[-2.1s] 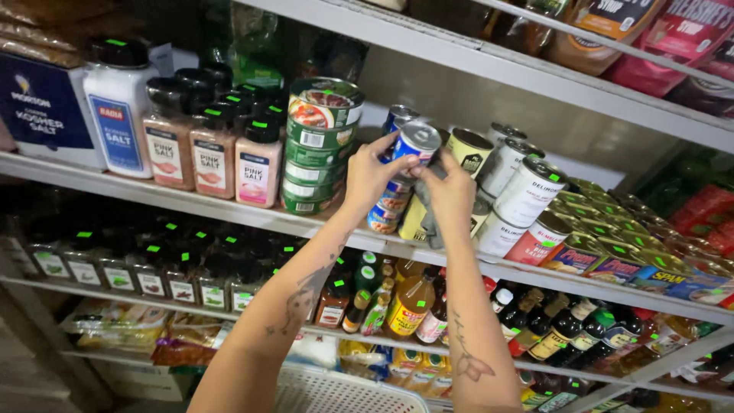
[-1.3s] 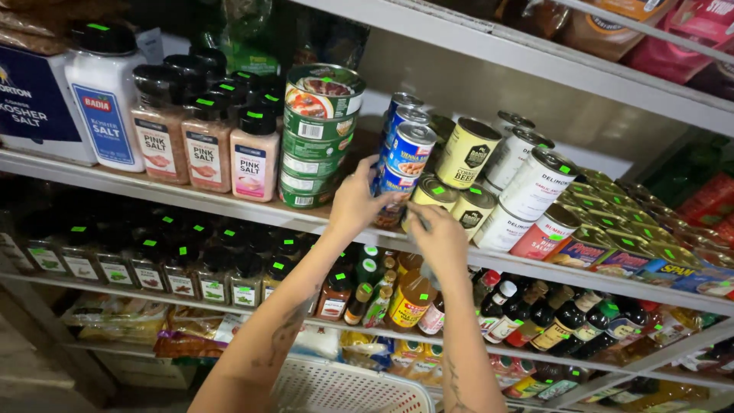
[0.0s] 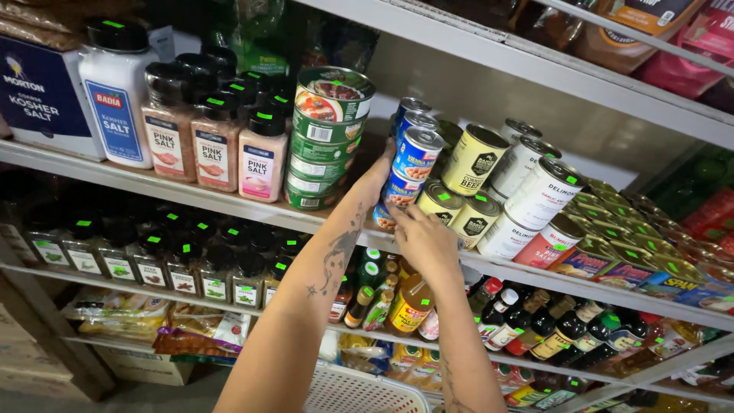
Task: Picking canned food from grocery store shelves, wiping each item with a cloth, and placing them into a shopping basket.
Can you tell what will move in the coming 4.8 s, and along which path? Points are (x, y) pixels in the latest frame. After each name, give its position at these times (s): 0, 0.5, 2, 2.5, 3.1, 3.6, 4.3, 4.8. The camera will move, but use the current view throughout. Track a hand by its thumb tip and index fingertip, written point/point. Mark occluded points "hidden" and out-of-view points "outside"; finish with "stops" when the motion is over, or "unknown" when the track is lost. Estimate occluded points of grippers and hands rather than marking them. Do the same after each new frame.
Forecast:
gray cloth: hidden hidden hidden hidden hidden hidden (415, 255) (392, 359)
left hand: (391, 139)/(415, 156) (392, 138)/(417, 158) (391, 151)/(368, 141) (369, 131)/(383, 147) (375, 133)/(393, 148) (376, 132)/(402, 151) (371, 119)/(392, 135) (352, 339)/(363, 331)
right hand: (400, 229)/(389, 203) (398, 225)/(389, 202) (392, 224)/(396, 204) (384, 222)/(388, 198) (385, 218)/(389, 195) (385, 217)/(388, 193) (414, 214)/(410, 211) (401, 324)/(384, 328)

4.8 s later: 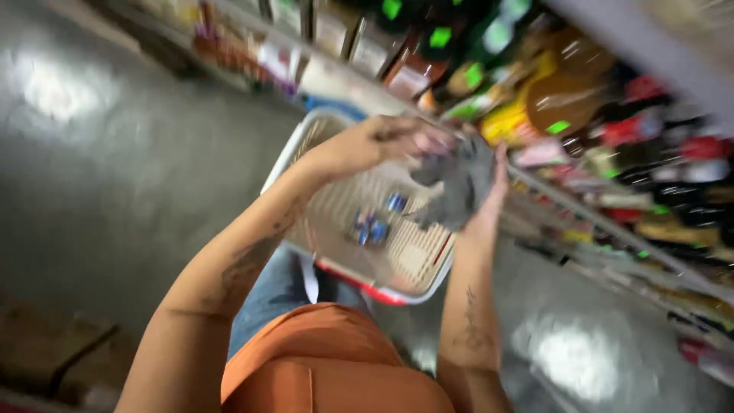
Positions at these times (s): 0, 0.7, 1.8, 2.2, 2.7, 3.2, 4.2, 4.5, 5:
gray cloth: (459, 181) (373, 215) (415, 209) (494, 219) (457, 204) (475, 167) (472, 162) (460, 168) (480, 163)
blue Vienna sausage can: (365, 218) (362, 204) (390, 204) (427, 167) (439, 174) (436, 148) (452, 155) (437, 136) (442, 143)
left hand: (421, 145)/(440, 136) (368, 192)/(366, 192) (374, 220)/(426, 189) (424, 202)/(440, 134) (426, 195)/(450, 138) (440, 134)/(453, 111) (456, 135)/(467, 111) (455, 139)/(451, 100) (445, 168)/(461, 109)
right hand: (495, 146)/(467, 139) (380, 196)/(393, 191) (424, 185)/(428, 167) (520, 191)/(554, 172) (465, 181)/(477, 169) (435, 156)/(471, 129) (521, 149)/(514, 113) (472, 174)/(499, 135) (444, 177)/(456, 152)

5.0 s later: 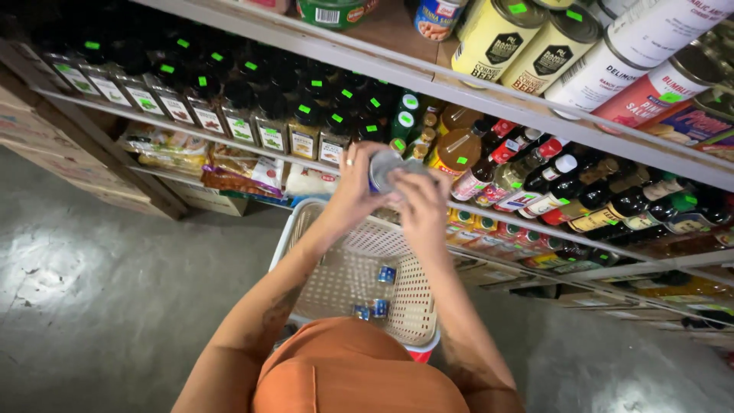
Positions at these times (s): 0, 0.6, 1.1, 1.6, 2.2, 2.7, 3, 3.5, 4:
gray cloth: (411, 176) (388, 227) (398, 188) (412, 177) (406, 169) (416, 168) (402, 191) (446, 177) (463, 72)
blue Vienna sausage can: (384, 172) (400, 175) (391, 171) (391, 175) (386, 163) (387, 174) (392, 179) (412, 124) (453, 10)
left hand: (396, 192)/(388, 149) (411, 201)/(389, 141) (391, 190)/(392, 142) (391, 193)/(393, 148) (379, 166)/(393, 156) (391, 175)/(386, 155) (401, 198)/(391, 150) (433, 161)/(404, 86) (457, 44)/outside
right hand: (392, 192)/(393, 174) (429, 171)/(405, 163) (390, 189)/(399, 174) (407, 180)/(412, 167) (431, 152)/(420, 139) (430, 149)/(422, 148) (398, 143)/(396, 136) (448, 151)/(455, 130) (453, 57)/(481, 21)

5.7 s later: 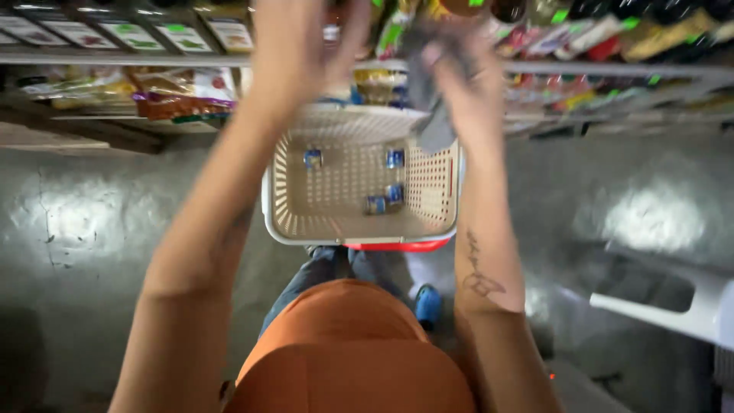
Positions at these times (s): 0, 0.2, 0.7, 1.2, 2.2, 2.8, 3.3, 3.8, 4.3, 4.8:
gray cloth: (431, 86) (407, 177) (368, 250) (384, 221) (374, 109) (380, 73) (380, 77) (359, 141) (360, 102) (375, 115)
blue Vienna sausage can: (375, 204) (375, 204) (357, 240) (371, 189) (324, 112) (340, 83) (321, 96) (294, 153) (281, 107) (223, 125)
left hand: (368, 44)/(358, 16) (368, 175)/(375, 158) (351, 240)/(342, 235) (360, 218)/(357, 179) (359, 111)/(324, 57) (356, 47)/(365, 37) (339, 45)/(356, 44) (272, 40)/(340, 42) (340, 76)/(342, 40) (358, 86)/outside
right hand: (433, 54)/(438, 30) (397, 170)/(406, 151) (365, 225)/(372, 220) (362, 207)/(359, 191) (363, 113)/(367, 105) (399, 73)/(406, 19) (409, 70)/(417, 33) (410, 68)/(390, 46) (386, 60)/(392, 12) (409, 59)/(391, 34)

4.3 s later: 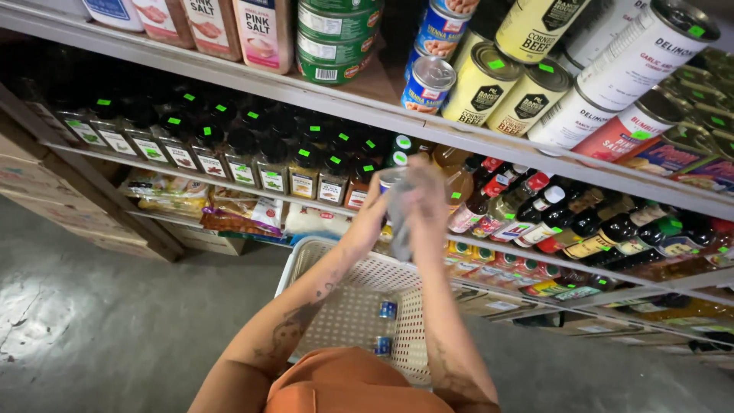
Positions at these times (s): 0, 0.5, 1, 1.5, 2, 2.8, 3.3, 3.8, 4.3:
gray cloth: (407, 206) (410, 221) (419, 186) (411, 182) (405, 202) (411, 217) (450, 115) (438, 116) (434, 115)
blue Vienna sausage can: (392, 186) (395, 178) (394, 186) (396, 185) (391, 177) (397, 173) (454, 55) (448, 46) (445, 46)
left hand: (395, 193)/(396, 176) (410, 196)/(386, 153) (404, 207)/(388, 153) (402, 207)/(397, 162) (395, 178)/(406, 174) (408, 197)/(392, 148) (461, 98)/(457, 12) (459, 73)/(436, 19) (454, 74)/(420, 22)
right hand: (427, 185)/(431, 165) (436, 190)/(425, 177) (417, 176)/(428, 162) (401, 195)/(401, 185) (418, 183)/(426, 159) (416, 192)/(424, 188) (452, 97)/(476, 81) (452, 107)/(461, 82) (447, 111)/(453, 87)

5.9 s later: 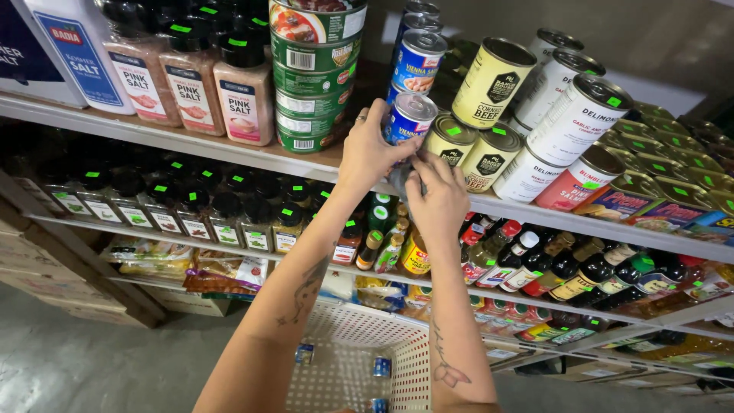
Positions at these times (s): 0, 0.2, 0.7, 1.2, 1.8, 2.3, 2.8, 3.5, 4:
gray cloth: (401, 178) (401, 178) (396, 181) (386, 251) (386, 380) (391, 400) (400, 314) (398, 263) (382, 246)
blue Vienna sausage can: (378, 405) (378, 405) (378, 405) (378, 405) (384, 397) (362, 372) (360, 307) (346, 233) (351, 228)
right hand: (413, 174)/(413, 157) (413, 175)/(413, 157) (410, 175)/(411, 157) (398, 238)/(395, 232) (377, 371)/(382, 365) (377, 393)/(375, 386) (400, 299)/(415, 282) (399, 243)/(405, 233) (371, 239)/(383, 214)

